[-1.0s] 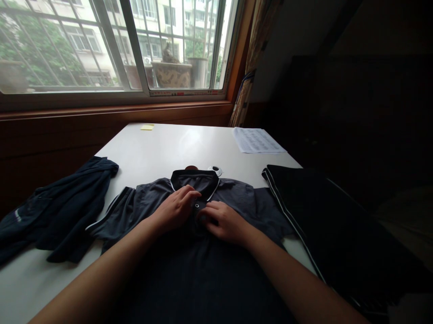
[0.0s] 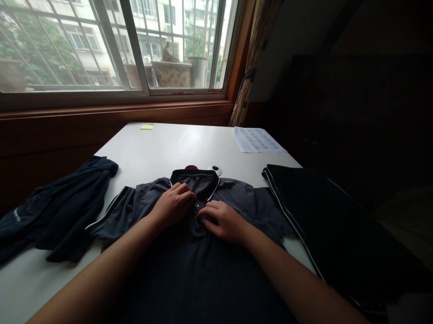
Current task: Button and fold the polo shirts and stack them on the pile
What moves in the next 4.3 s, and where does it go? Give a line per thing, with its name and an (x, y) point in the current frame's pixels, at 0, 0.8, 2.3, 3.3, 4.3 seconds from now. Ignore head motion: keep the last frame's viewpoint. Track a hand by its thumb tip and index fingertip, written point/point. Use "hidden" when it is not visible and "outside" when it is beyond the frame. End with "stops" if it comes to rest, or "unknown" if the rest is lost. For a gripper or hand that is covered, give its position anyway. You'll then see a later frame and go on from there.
left hand: (187, 199)/(195, 199) (187, 200)/(198, 197) (188, 201)/(198, 197) (189, 200)/(199, 196) (169, 187)/(172, 174)
right hand: (204, 221)/(199, 219) (204, 221)/(199, 219) (203, 221)/(199, 219) (219, 195)/(219, 184) (223, 194)/(225, 180)

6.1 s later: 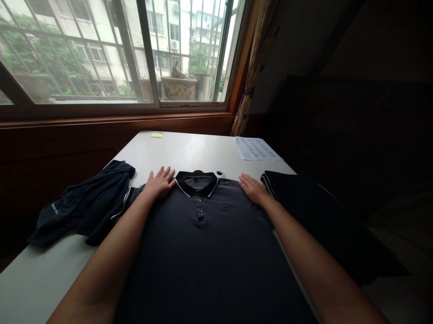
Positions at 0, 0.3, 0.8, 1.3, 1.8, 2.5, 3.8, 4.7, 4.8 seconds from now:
dark grey polo shirt with white-trimmed black collar: (203, 248) (202, 245) (201, 243) (200, 242) (200, 240) (200, 234) (201, 241) stops
right hand: (241, 183)/(239, 177) (240, 180)/(238, 174) (239, 179)/(238, 173) (226, 186)/(222, 183) (216, 186)/(213, 179) (223, 178)/(220, 172) (271, 185)/(270, 179) (276, 186)/(279, 179) (277, 187)/(279, 179)

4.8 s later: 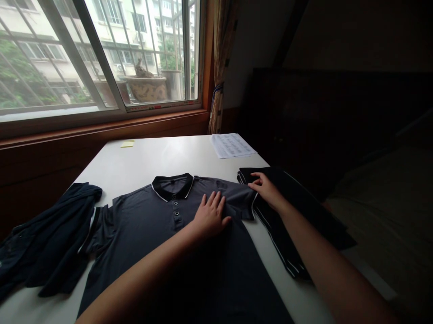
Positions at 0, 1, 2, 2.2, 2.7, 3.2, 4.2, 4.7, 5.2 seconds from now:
left hand: (231, 216)/(226, 197) (220, 198)/(220, 187) (217, 191)/(219, 184) (215, 194)/(216, 185) (207, 185)/(205, 183) (204, 196)/(205, 185) (207, 194)/(208, 182) (207, 194)/(214, 186) (220, 195)/(221, 183)
right hand: (250, 184)/(251, 175) (247, 185)/(251, 171) (232, 190)/(235, 170) (217, 199)/(219, 178) (236, 222)/(233, 211) (243, 219)/(240, 217) (236, 223)/(229, 220) (234, 227)/(225, 222) (244, 232)/(233, 225)

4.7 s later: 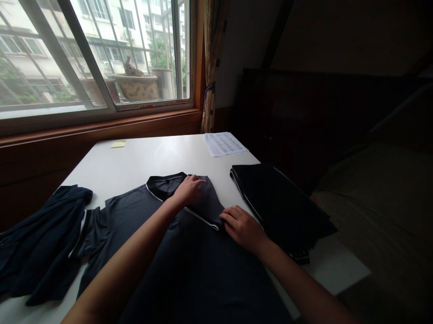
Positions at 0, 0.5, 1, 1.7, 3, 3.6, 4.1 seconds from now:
left hand: (201, 192)/(207, 184) (214, 193)/(215, 180) (213, 192)/(214, 179) (205, 187)/(205, 183) (209, 187)/(211, 180) (210, 185)/(212, 173) (211, 187)/(214, 179)
right hand: (228, 222)/(220, 218) (237, 226)/(227, 220) (217, 230)/(213, 209) (220, 235)/(216, 211) unknown

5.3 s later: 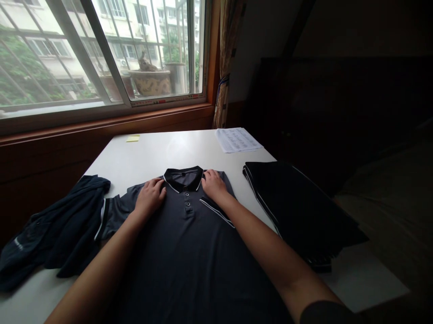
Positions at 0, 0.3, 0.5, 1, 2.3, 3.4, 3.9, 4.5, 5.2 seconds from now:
left hand: (165, 188)/(165, 181) (169, 184)/(168, 177) (171, 184)/(170, 176) (175, 182)/(173, 173) (123, 200)/(115, 188) (162, 200)/(167, 184) (132, 227)/(140, 214) (130, 227)/(140, 220) (129, 227)/(140, 219)
right hand: (204, 179)/(204, 175) (206, 178)/(208, 171) (207, 178)/(209, 170) (211, 177)/(213, 169) (214, 175)/(212, 168) unknown

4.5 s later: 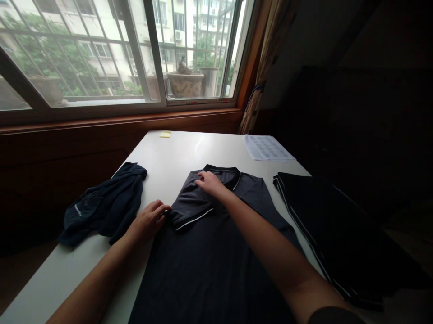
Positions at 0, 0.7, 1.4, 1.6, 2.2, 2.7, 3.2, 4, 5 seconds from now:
left hand: (164, 214)/(172, 210) (163, 214)/(173, 209) (166, 216)/(173, 211) (165, 213)/(171, 212) (167, 219)/(175, 215) (166, 216)/(175, 209) (163, 214)/(172, 214) (180, 230)/(188, 220) (180, 233)/(185, 211)
right hand: (197, 182)/(198, 177) (189, 179)/(190, 172) (186, 172)/(188, 167) (186, 175)/(188, 169) (186, 172)/(186, 167) (192, 220)/(186, 211) (194, 215)/(195, 216) (184, 197)/(179, 189) (183, 198)/(182, 184)

